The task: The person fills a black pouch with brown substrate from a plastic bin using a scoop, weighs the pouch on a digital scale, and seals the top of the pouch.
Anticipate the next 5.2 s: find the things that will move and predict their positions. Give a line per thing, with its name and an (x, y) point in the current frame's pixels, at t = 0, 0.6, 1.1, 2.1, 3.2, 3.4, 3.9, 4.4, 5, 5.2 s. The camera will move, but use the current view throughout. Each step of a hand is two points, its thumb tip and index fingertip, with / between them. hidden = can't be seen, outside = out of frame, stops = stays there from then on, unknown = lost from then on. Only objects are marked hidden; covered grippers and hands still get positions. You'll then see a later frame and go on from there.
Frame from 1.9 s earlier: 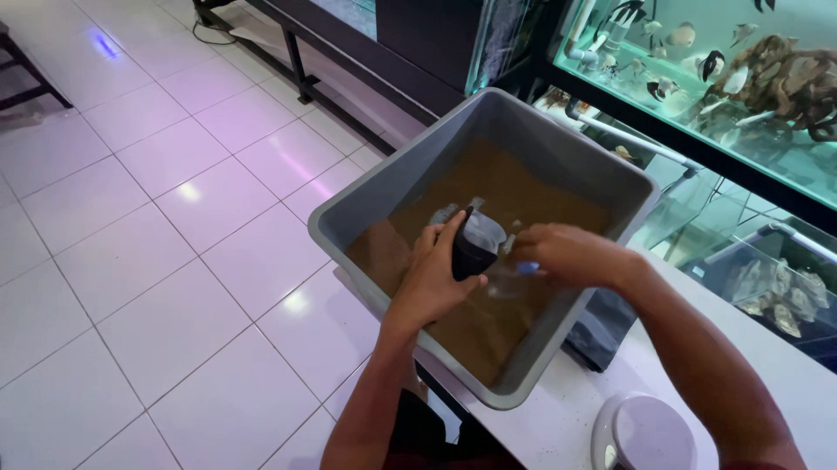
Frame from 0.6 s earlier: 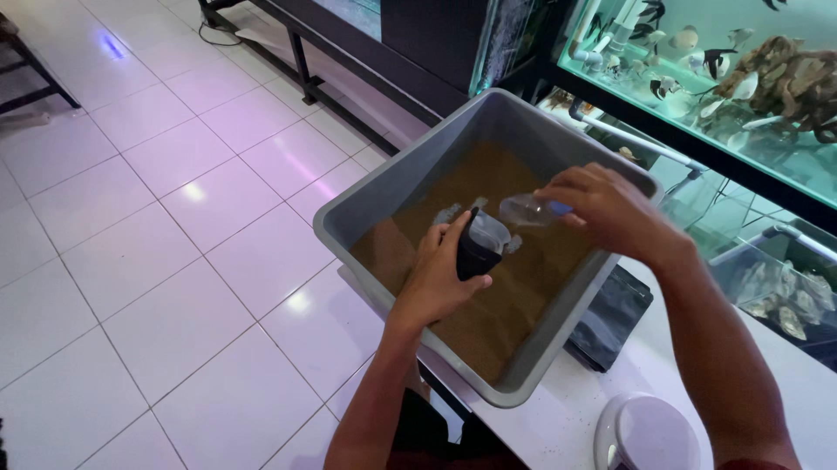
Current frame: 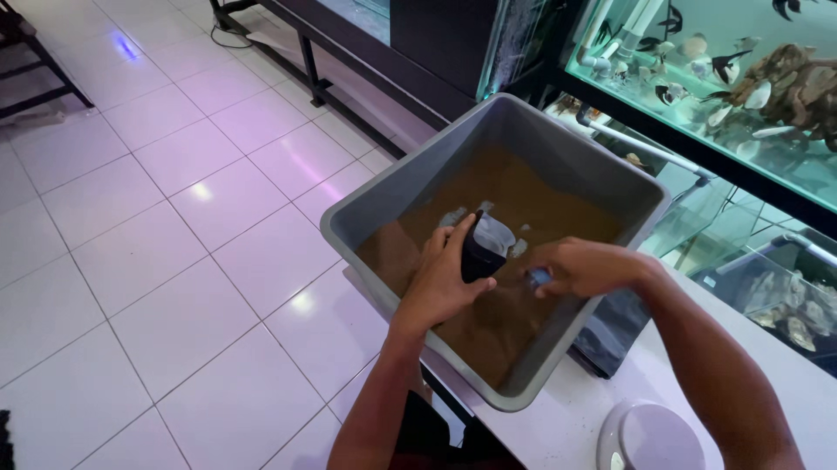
black stand-up pouch: (484, 252) (480, 254) (469, 244) (574, 274) outside outside outside outside (702, 447) (695, 443)
clear plastic scoop with blue cap: (523, 283) (520, 214) (500, 306) stops
left hand: (495, 283)/(472, 214) (494, 282)/(469, 214) (493, 263)/(455, 199) (540, 262)/(541, 237) outside outside outside outside (653, 433)/(664, 417) (645, 428)/(651, 407)
right hand: (534, 289)/(528, 284) (565, 233)/(549, 197) (536, 280)/(529, 259) (594, 304)/(603, 307) outside outside outside outside outside outside

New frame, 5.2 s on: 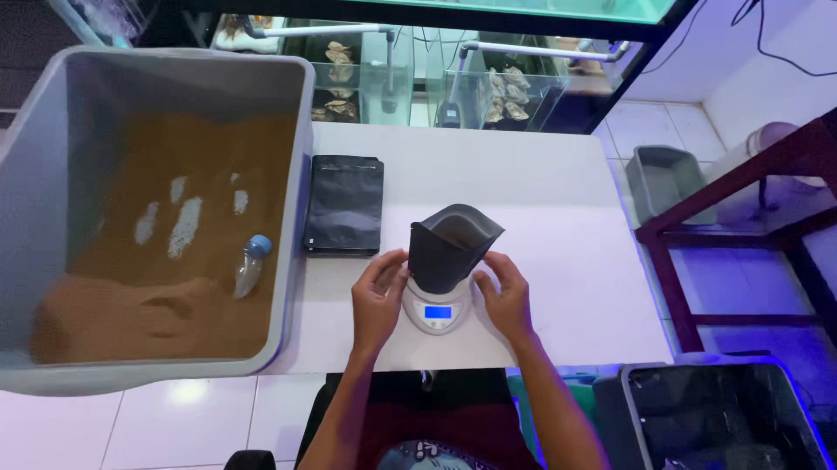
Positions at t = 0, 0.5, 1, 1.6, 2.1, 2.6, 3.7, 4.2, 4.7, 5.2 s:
black stand-up pouch: (449, 249) (446, 252) (446, 252) (442, 246) (376, 221) (320, 218) (307, 222) (432, 230) (454, 254) (450, 252)
left hand: (408, 270)/(404, 251) (394, 270)/(393, 257) (395, 272)/(392, 257) (414, 260)/(414, 252) (355, 253)/(356, 251) (312, 252)/(294, 232) (308, 259)/(279, 230) (380, 244)/(394, 226) (415, 259)/(422, 239) (409, 267)/(406, 232)
right hand: (475, 269)/(477, 254) (485, 267)/(479, 255) (468, 275)/(471, 262) (467, 269)/(467, 268) (401, 293)/(432, 238) (379, 257)/(402, 184) (374, 254)/(386, 212) (418, 286)/(439, 229) (449, 296)/(462, 254) (474, 270)/(475, 256)

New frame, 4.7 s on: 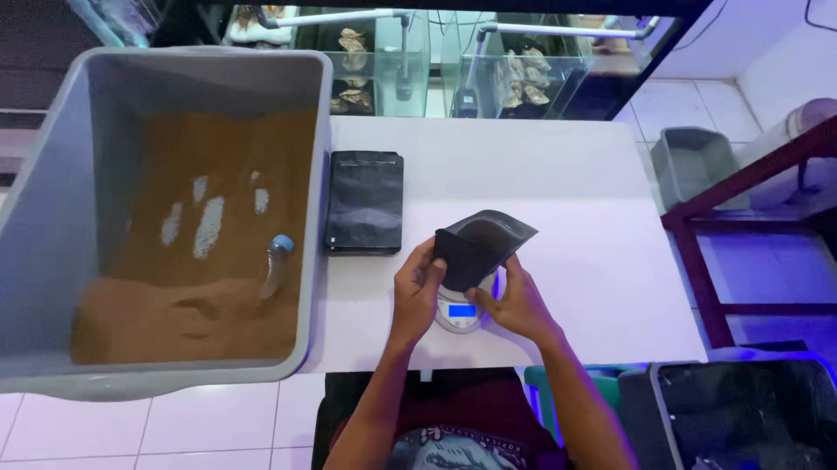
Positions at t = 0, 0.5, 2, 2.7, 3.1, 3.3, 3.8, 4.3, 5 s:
black stand-up pouch: (477, 251) (474, 248) (432, 227) (345, 238) (324, 234) (323, 234) (346, 227) (453, 232) (472, 245)
left hand: (438, 258)/(446, 237) (433, 265)/(429, 231) (404, 256)/(400, 250) (342, 271)/(315, 246) (339, 269)/(321, 239) (339, 269)/(324, 239) (336, 268)/(319, 235) (411, 248)/(421, 230) (427, 257)/(426, 226)
right hand: (473, 293)/(486, 251) (499, 267)/(499, 253) (448, 287)/(478, 236) (395, 279)/(425, 213) (378, 269)/(384, 195) (377, 268)/(382, 193) (405, 273)/(428, 217) (443, 288)/(470, 229) (481, 277)/(500, 235)

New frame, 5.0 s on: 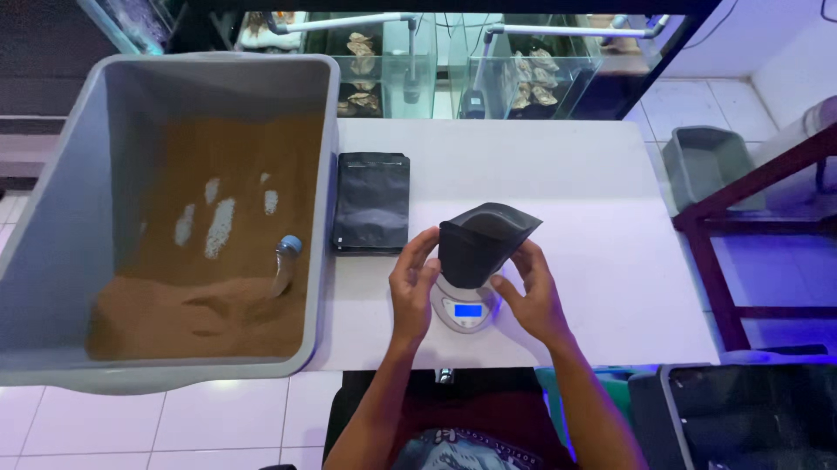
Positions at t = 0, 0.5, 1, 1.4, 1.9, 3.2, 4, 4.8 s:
black stand-up pouch: (480, 245) (479, 243) (479, 243) (479, 243) (483, 245) (212, 243) (136, 277) (159, 265)
clear plastic scoop with blue cap: (284, 265) (284, 265) (284, 265) (284, 265) (284, 265) hidden (298, 242) (283, 241)
left hand: (435, 257)/(434, 227) (443, 262)/(437, 234) (442, 259)/(435, 234) (442, 257)/(435, 238) (444, 252)/(444, 246) (265, 252)/(121, 205) (172, 271)/(85, 244) (197, 273)/(91, 239)
right hand: (489, 277)/(508, 236) (505, 272)/(516, 243) (503, 267)/(510, 242) (506, 265)/(511, 243) (504, 260)/(508, 256) (273, 284)/(285, 272) (315, 253)/(293, 230) (282, 247)/(277, 240)

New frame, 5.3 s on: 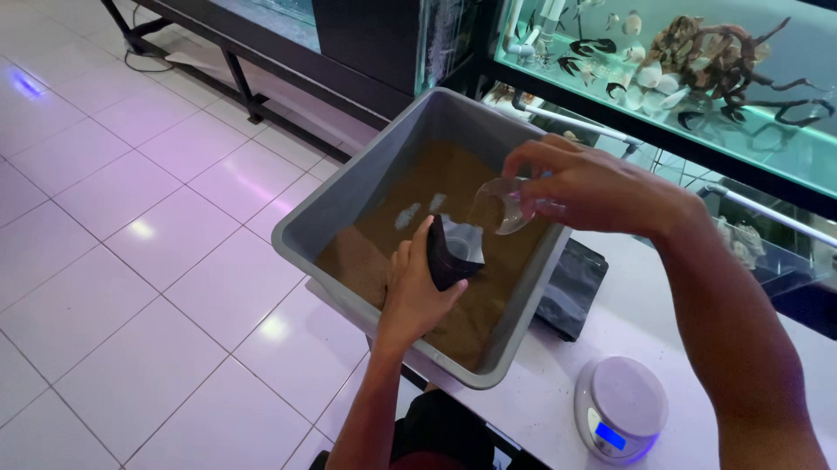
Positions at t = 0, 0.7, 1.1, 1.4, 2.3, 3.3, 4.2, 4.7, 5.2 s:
black stand-up pouch: (451, 255) (449, 251) (462, 242) (569, 255) (690, 377) (691, 391) (790, 468) outside outside
clear plastic scoop with blue cap: (511, 206) (478, 302) stops
left hand: (461, 289)/(427, 218) (466, 282)/(422, 210) (492, 281)/(425, 198) (605, 294)/(523, 192) (698, 420)/(668, 326) (645, 374)/(646, 337) (764, 431)/(764, 429) (747, 434)/(749, 430) outside/(756, 459)
right hand: (547, 218)/(525, 209) (483, 283)/(469, 221) (482, 274)/(486, 250) (601, 277)/(606, 260) (720, 401)/(729, 396) (728, 428)/(740, 385) outside outside outside

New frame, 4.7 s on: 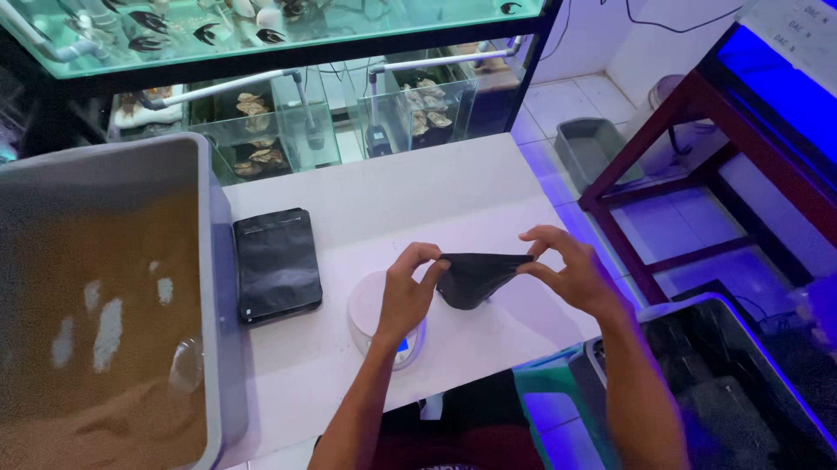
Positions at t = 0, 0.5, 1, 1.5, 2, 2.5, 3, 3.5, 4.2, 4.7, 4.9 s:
black stand-up pouch: (476, 277) (476, 276) (476, 280) (476, 290) (477, 293) (473, 293) (474, 292) (475, 293) (478, 287) (569, 292) (632, 311)
left hand: (445, 261)/(444, 258) (474, 288)/(463, 270) (473, 288)/(469, 262) (484, 280)/(484, 269) (485, 282)/(486, 275) (474, 282)/(473, 274) (468, 279)/(467, 269) (486, 278)/(486, 268) (481, 293)/(479, 268) (579, 290)/(561, 276) (635, 300)/(624, 280)
right hand: (523, 269)/(524, 236) (485, 286)/(489, 272) (490, 280)/(492, 269) (487, 276)/(492, 267) (490, 279)/(494, 271) (498, 282)/(503, 277) (508, 278)/(515, 278) (481, 280)/(490, 274) (502, 276)/(503, 274) (595, 288)/(596, 285) (658, 309)/(663, 308)

